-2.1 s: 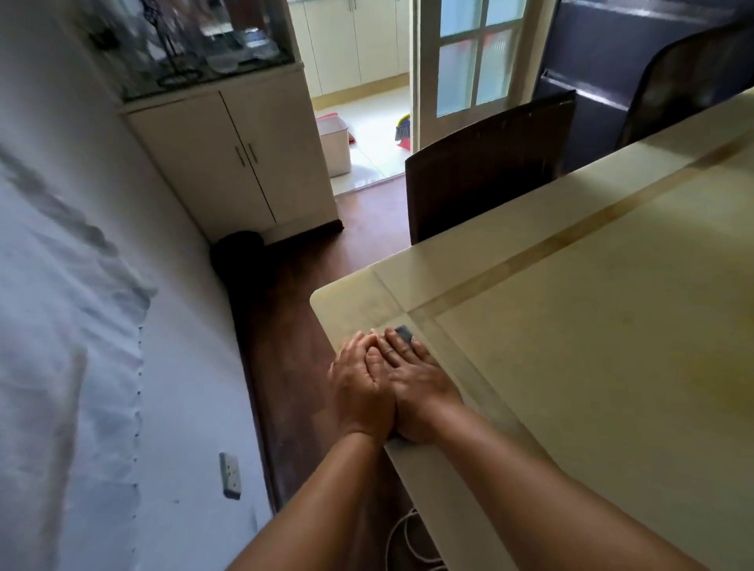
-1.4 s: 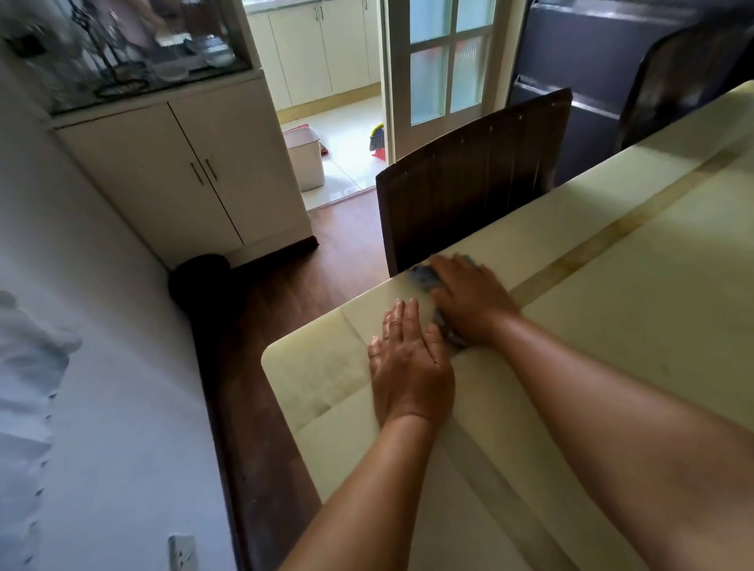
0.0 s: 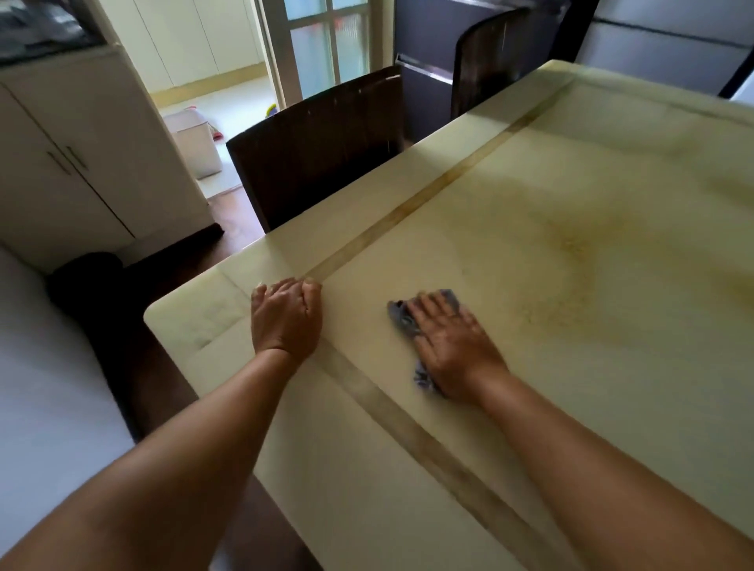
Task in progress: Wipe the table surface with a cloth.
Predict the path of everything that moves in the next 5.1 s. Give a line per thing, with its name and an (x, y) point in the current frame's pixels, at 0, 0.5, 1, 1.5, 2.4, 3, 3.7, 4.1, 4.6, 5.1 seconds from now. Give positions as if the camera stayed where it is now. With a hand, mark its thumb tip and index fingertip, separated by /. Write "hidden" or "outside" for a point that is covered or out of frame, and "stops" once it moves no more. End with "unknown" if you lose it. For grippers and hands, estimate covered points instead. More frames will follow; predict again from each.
blue-gray cloth: (419, 327) (416, 417) (606, 349) (632, 286) (525, 240) (419, 230) (450, 237) (438, 205) (431, 180) (547, 198)
left hand: (307, 281)/(316, 295) (380, 332)/(382, 318) (451, 301)/(434, 276) (442, 257)/(425, 238) (436, 256)/(420, 239) (434, 253)/(416, 234) (432, 247)/(420, 233) (410, 211)/(403, 193) stops
right hand: (417, 328)/(412, 291) (380, 448)/(370, 378) (600, 343)/(607, 308) (625, 281)/(640, 261) (520, 235)/(524, 217) (415, 234)/(415, 211) (441, 236)/(450, 211) (431, 200)/(430, 182) (418, 178)/(426, 159) (540, 194)/(553, 185)

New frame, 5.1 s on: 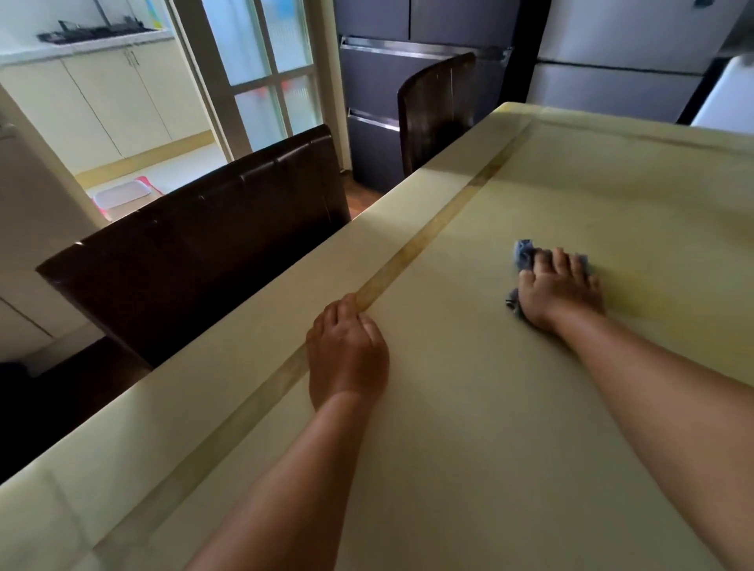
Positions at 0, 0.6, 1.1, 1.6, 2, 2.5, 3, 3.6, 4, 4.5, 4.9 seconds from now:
blue-gray cloth: (537, 271) (373, 408) (356, 271) (296, 326) outside outside outside hidden hidden hidden outside
left hand: (357, 312)/(350, 290) (311, 347)/(316, 324) (278, 356)/(276, 328) (260, 365)/(271, 340) (149, 513)/(181, 504) outside unknown
right hand: (528, 269)/(541, 251) (332, 444)/(331, 367) (339, 276)/(347, 249) (265, 385)/(257, 314) outside outside/(555, 514) outside unknown

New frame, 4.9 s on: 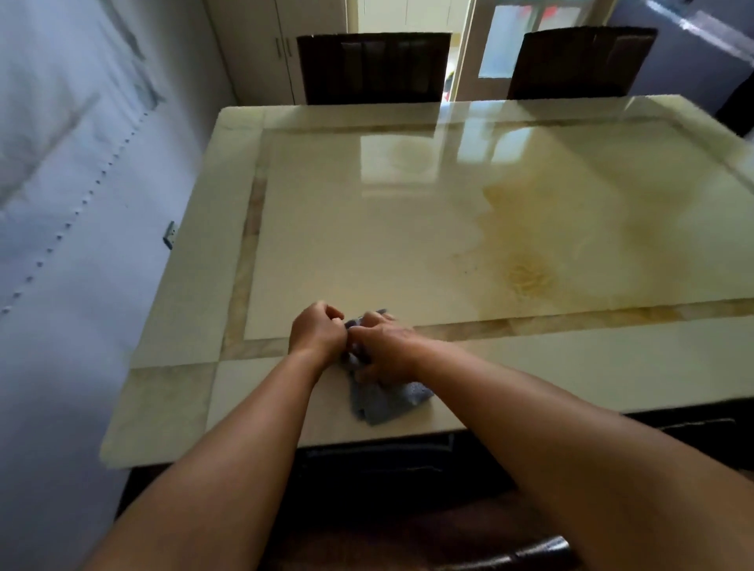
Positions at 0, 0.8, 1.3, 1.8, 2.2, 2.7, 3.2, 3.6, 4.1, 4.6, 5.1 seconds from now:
blue-gray cloth: (383, 383) (452, 377) (511, 330) (457, 244) (488, 173) (474, 214) (507, 162) (498, 143) (463, 138) (529, 147) (511, 195)
left hand: (334, 318)/(340, 316) (368, 311)/(362, 307) (442, 291)/(437, 293) (438, 246)/(428, 251) (442, 217)/(430, 224) (471, 194)/(454, 201) (474, 159)/(451, 163) (461, 152)/(439, 144) (459, 155)/(440, 151) (461, 154)/(445, 160) (489, 166)/(471, 176)
right hand: (353, 372)/(343, 343) (447, 417)/(404, 368) (499, 345)/(460, 309) (446, 248)/(425, 226) (482, 173)/(479, 157) (476, 246)/(452, 234) (505, 154)/(498, 140) (487, 136)/(498, 124) (461, 129)/(456, 118) (525, 143)/(523, 127) (519, 195)/(492, 182)

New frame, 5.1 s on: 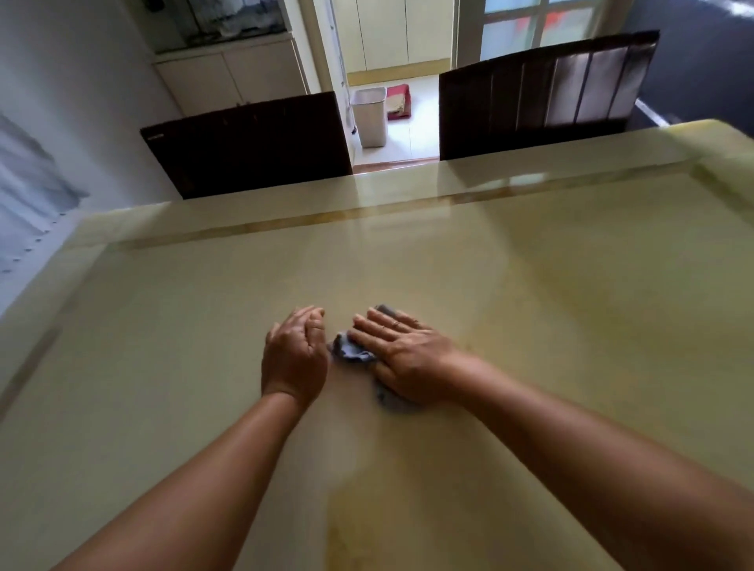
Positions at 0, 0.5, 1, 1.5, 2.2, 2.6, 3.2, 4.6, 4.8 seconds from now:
blue-gray cloth: (371, 351) (387, 372) outside outside outside outside outside (617, 398) (560, 309)
left hand: (314, 315)/(320, 312) (276, 444)/(274, 403) outside/(225, 568) outside outside outside outside (498, 491)/(428, 462) (474, 461)/(407, 434)
right hand: (371, 359)/(350, 322) (373, 375)/(366, 329) outside outside outside/(513, 523) outside outside (629, 416)/(561, 367) (558, 313)/(527, 282)

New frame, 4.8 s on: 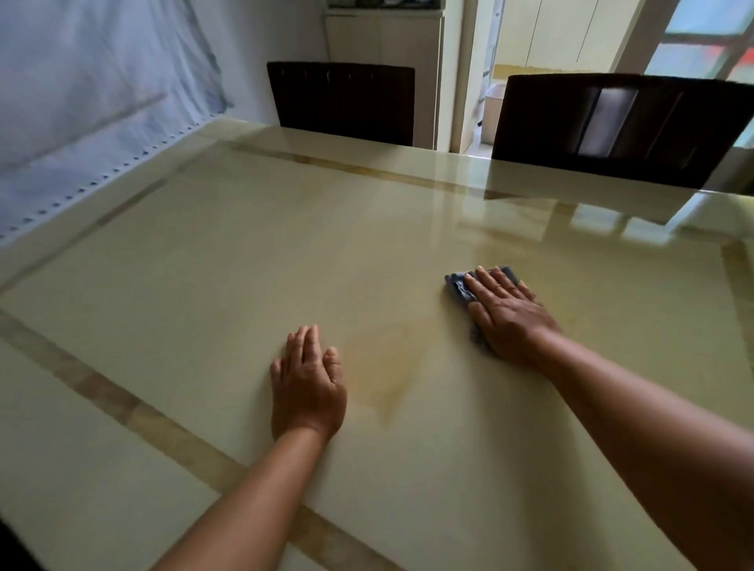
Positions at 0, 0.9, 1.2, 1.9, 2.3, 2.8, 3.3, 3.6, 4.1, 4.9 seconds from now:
blue-gray cloth: (478, 299) (365, 450) (488, 399) (607, 541) outside outside outside outside outside outside
left hand: (327, 350)/(307, 323) (309, 355)/(314, 327) (289, 387)/(307, 360) outside/(412, 496) outside/(475, 563) outside outside outside outside outside/(556, 522)
right hand: (469, 298)/(467, 269) (362, 481)/(328, 426) (470, 401)/(473, 354) (590, 552)/(590, 479) outside outside outside outside outside outside

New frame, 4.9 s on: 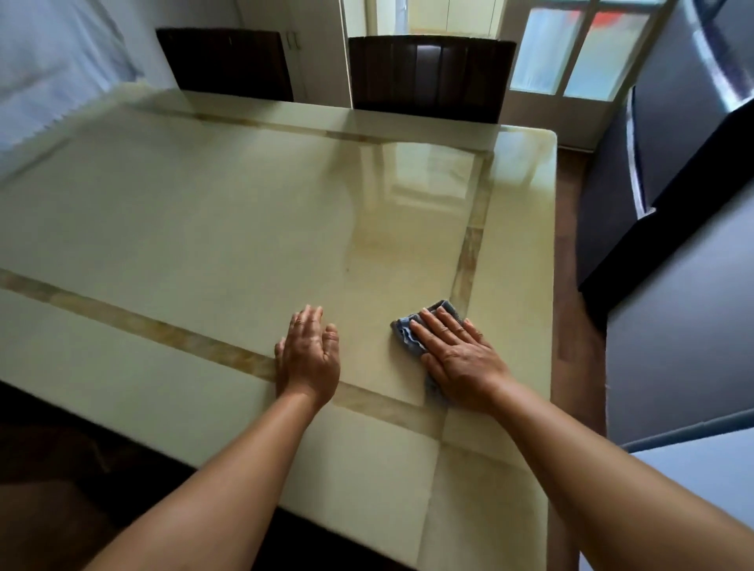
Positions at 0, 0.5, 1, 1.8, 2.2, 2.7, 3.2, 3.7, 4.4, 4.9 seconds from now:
blue-gray cloth: (428, 338) (449, 226) (343, 265) (406, 179) (403, 170) (389, 150) (312, 168) (325, 168) (360, 135) (481, 137)
left hand: (331, 328)/(318, 305) (325, 259)/(305, 250) (315, 255)/(300, 248) (323, 202)/(311, 193) (327, 186)/(311, 181) (326, 182)/(306, 178) (326, 181)/(305, 173) (328, 183)/(307, 177) (363, 155)/(345, 152) (363, 157)/(346, 155)
right hand: (427, 352)/(410, 313) (443, 229)/(439, 207) (321, 288)/(319, 253) (400, 179)/(398, 162) (388, 169)/(395, 152) (380, 151)/(381, 138) (308, 170)/(297, 158) (315, 171)/(311, 157) (352, 134)/(352, 123) (470, 137)/(480, 122)

